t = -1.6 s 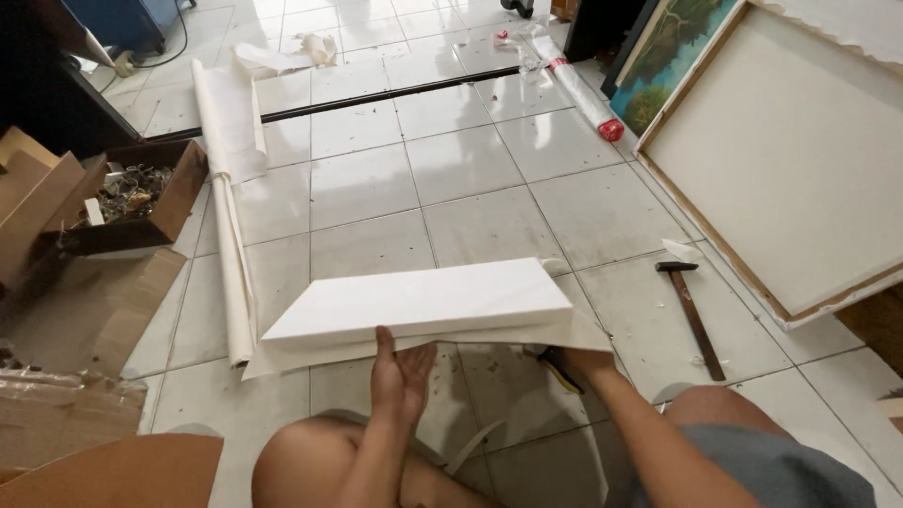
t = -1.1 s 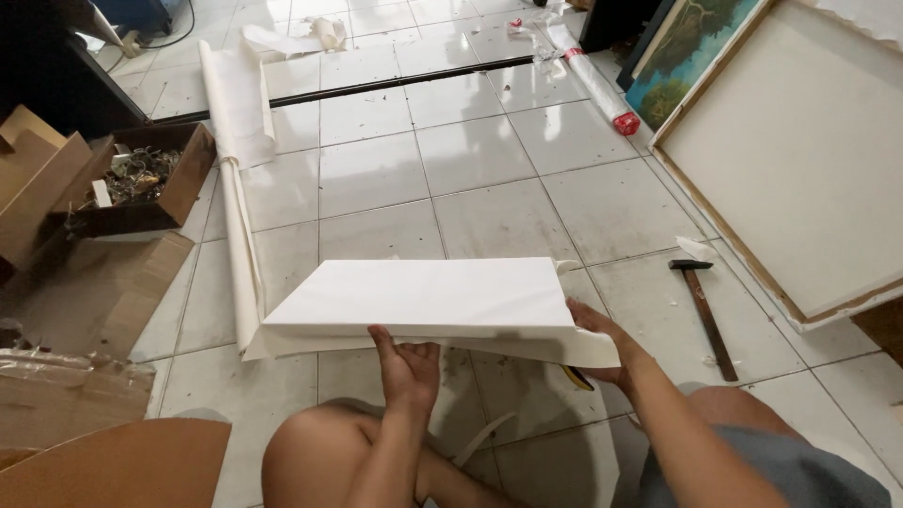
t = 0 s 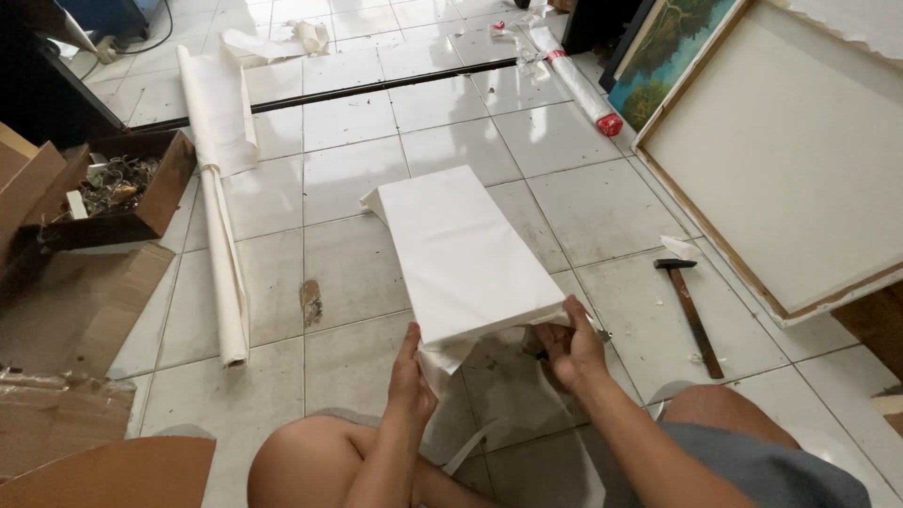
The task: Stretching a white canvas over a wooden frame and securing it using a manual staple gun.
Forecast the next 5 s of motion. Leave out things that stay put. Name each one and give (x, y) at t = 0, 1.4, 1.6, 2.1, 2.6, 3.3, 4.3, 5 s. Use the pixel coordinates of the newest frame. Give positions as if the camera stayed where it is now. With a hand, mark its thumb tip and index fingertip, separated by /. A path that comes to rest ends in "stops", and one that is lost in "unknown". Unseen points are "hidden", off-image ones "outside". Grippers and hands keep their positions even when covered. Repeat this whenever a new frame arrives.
small white canvas on wooden frame: (463, 257) (453, 256) (452, 257) (436, 253) (435, 203) (417, 215) (413, 205) (417, 206)
left hand: (414, 324)/(433, 317) (386, 326)/(404, 322) (383, 327)/(407, 323) (373, 348)/(349, 346) (408, 200)/(426, 174) (420, 124)/(444, 75) (470, 82)/(451, 55) (457, 76)/(450, 53)
right hand: (569, 299)/(564, 302) (549, 290)/(529, 301) (558, 292)/(533, 303) (536, 291)/(523, 285) (535, 183)/(525, 183) (522, 127)/(513, 28) (499, 54)/(484, 46) (469, 65)/(482, 72)

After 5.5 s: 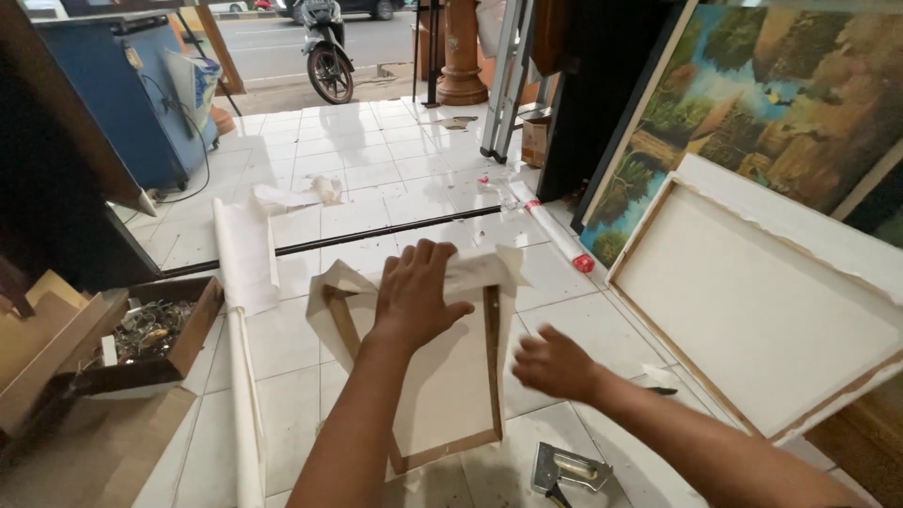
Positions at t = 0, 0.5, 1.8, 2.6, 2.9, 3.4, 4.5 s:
small white canvas on wooden frame: (430, 360) (425, 385) (431, 363) (426, 367) (430, 368) (445, 395) outside
left hand: (467, 308)/(452, 254) (459, 287)/(442, 274) (447, 266)/(444, 260) (460, 263)/(444, 248) (461, 270)/(446, 252) (484, 319)/(461, 299) outside/(504, 504)
right hand: (514, 374)/(523, 371) (506, 299)/(502, 287) (477, 264)/(487, 266) (482, 289)/(484, 278) (472, 252)/(476, 243) (502, 307)/(507, 287) outside/(557, 484)

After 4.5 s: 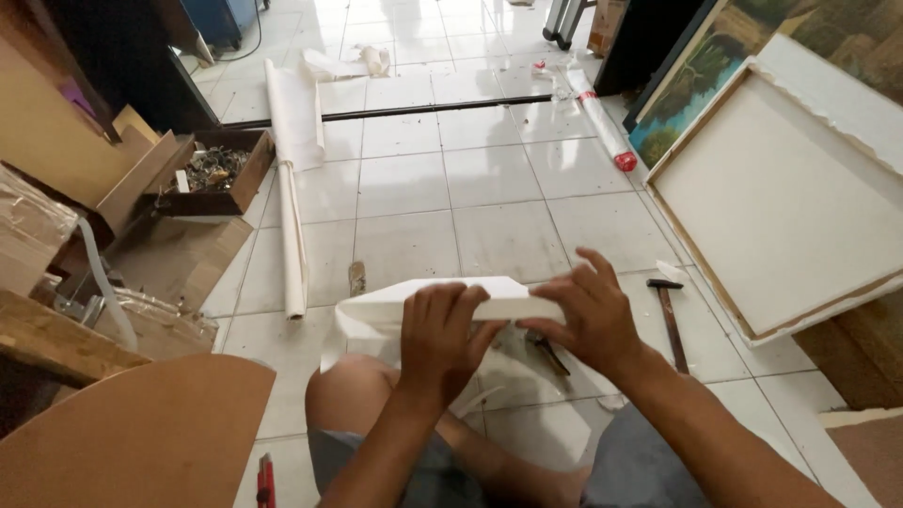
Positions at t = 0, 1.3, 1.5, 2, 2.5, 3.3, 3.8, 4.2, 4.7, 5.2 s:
small white canvas on wooden frame: (444, 310) (454, 188) (454, 185) (450, 195) (453, 192) (450, 200) (447, 199) (447, 199) (452, 195) (457, 191)
metal staple gun with black and yellow handle: (545, 350) (544, 329) (545, 332) (512, 181) (517, 132) (519, 162) (498, 145) (491, 145) (523, 238) (572, 314)
left hand: (507, 320)/(485, 294) (499, 110)/(478, 97) (497, 110)/(476, 98) (494, 118)/(475, 104) (496, 112)/(477, 100) (479, 118)/(479, 109) (470, 118)/(463, 109) (471, 118)/(462, 108) (485, 128)/(468, 113) (480, 127)/(465, 112)
right hand: (515, 321)/(532, 291) (519, 356)/(550, 322) (530, 352)/(553, 331) (508, 182)/(504, 190) (508, 140)/(513, 153) (497, 172)/(505, 178) (489, 166)/(499, 156) (487, 155)/(487, 160) (504, 243)/(522, 255) (552, 329)/(577, 320)

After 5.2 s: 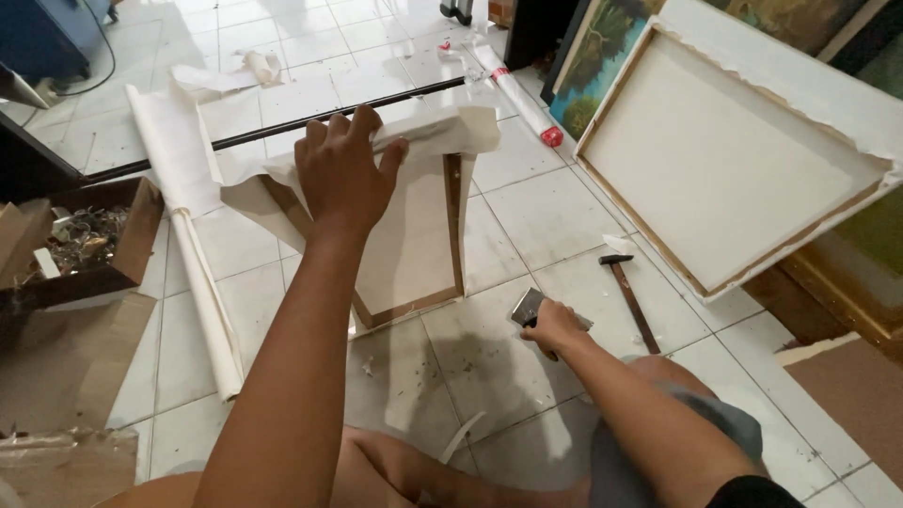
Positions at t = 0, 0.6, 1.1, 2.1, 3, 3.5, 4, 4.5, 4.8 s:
small white canvas on wooden frame: (388, 223) (401, 234) (382, 256) (388, 256) (373, 265) (382, 251) (388, 248) (401, 254) (462, 275)
metal staple gun with black and yellow handle: (538, 312) (541, 346) stops
left hand: (396, 144)/(375, 130) (413, 150)/(392, 132) (296, 235)/(314, 191) (315, 226)/(292, 188) (295, 245)/(286, 211) (331, 230)/(324, 207) (323, 235)/(322, 224) (355, 250)/(350, 230) (445, 312)/(414, 283)
right hand: (521, 334)/(543, 316) (498, 241)/(493, 228) (377, 205)/(353, 144) (324, 215)/(301, 209) (319, 252)/(297, 217) (320, 185)/(302, 175) (330, 192)/(312, 175) (378, 227)/(337, 209) (434, 267)/(428, 274)

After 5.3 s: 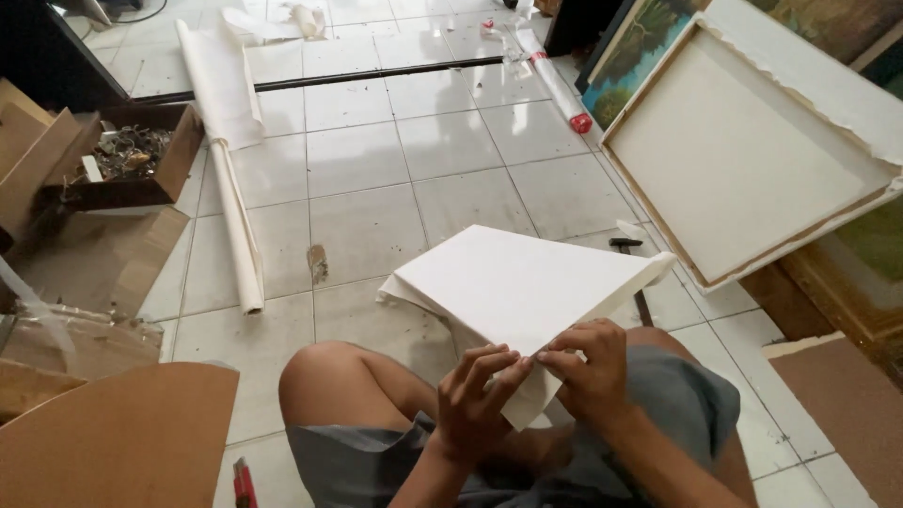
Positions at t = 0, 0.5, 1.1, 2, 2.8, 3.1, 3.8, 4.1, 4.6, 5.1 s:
small white canvas on wooden frame: (522, 289) (523, 208) (452, 144) (429, 166) (428, 157) (428, 161) (442, 151) (446, 156) (439, 152) (440, 164)
metal staple gun with black and yellow handle: (538, 291) (538, 291) (538, 291) hidden (551, 293) (519, 253) (432, 131) (436, 139) (454, 153) (440, 113)
left hand: (521, 373)/(528, 360) (498, 245)/(486, 208) (419, 157)/(408, 120) (392, 115)/(377, 109) (376, 126)/(345, 108) (386, 132)/(364, 120) (391, 135)/(373, 116) (395, 134)/(377, 113) (406, 118)/(381, 91) (400, 111)/(382, 95)
right hand: (529, 351)/(535, 355) (501, 227)/(499, 218) (438, 147)/(419, 145) (410, 161)/(393, 151) (533, 320)/(556, 293) (511, 255)/(510, 259) (434, 168)/(440, 185) (432, 163)/(429, 180) (456, 197)/(456, 202) (439, 130)/(443, 157)

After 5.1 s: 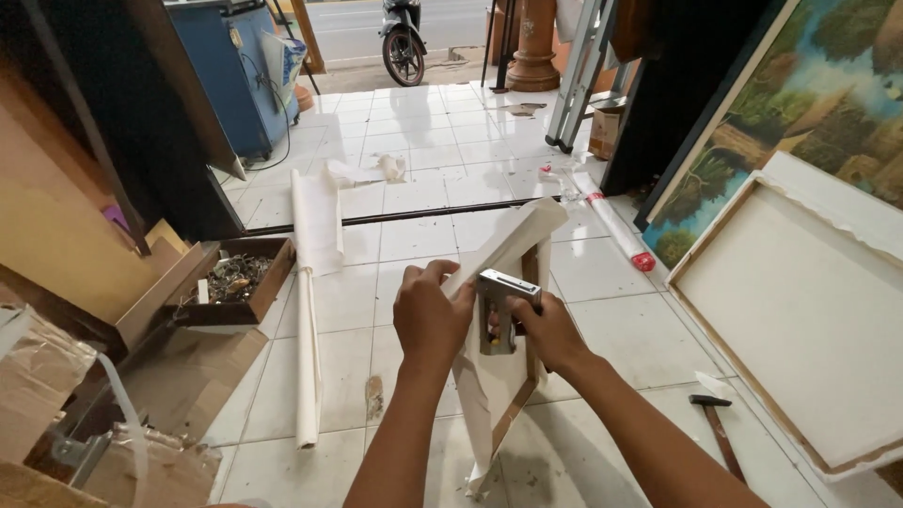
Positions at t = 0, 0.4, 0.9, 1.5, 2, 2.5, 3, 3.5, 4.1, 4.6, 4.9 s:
small white canvas on wooden frame: (501, 332) (493, 332) (479, 302) (481, 327) (464, 306) (465, 312) (462, 304) (464, 303) (466, 299) (462, 290) (462, 291)
metal staple gun with black and yellow handle: (504, 309) (508, 306) (584, 338) (632, 459) (625, 452) (625, 452) (625, 452) (625, 452) (625, 452) (621, 451) (569, 375)
left hand: (466, 284)/(451, 268) (468, 284)/(449, 267) (458, 284)/(449, 266) (435, 339)/(435, 315) (421, 261)/(424, 233) (488, 224)/(485, 225) (520, 238)/(520, 231) (518, 235)/(512, 232) (519, 241)/(500, 233) (511, 225)/(489, 219) (507, 225)/(491, 217)
right hand: (501, 299)/(504, 320) (505, 288)/(504, 310) (558, 336)/(574, 330) (600, 473)/(627, 461) (590, 257)/(590, 259) (532, 237)/(548, 238) (551, 245)/(566, 262) (527, 243)/(542, 252) (546, 280)/(560, 291) (598, 487)/(637, 453) (558, 389)/(551, 387)

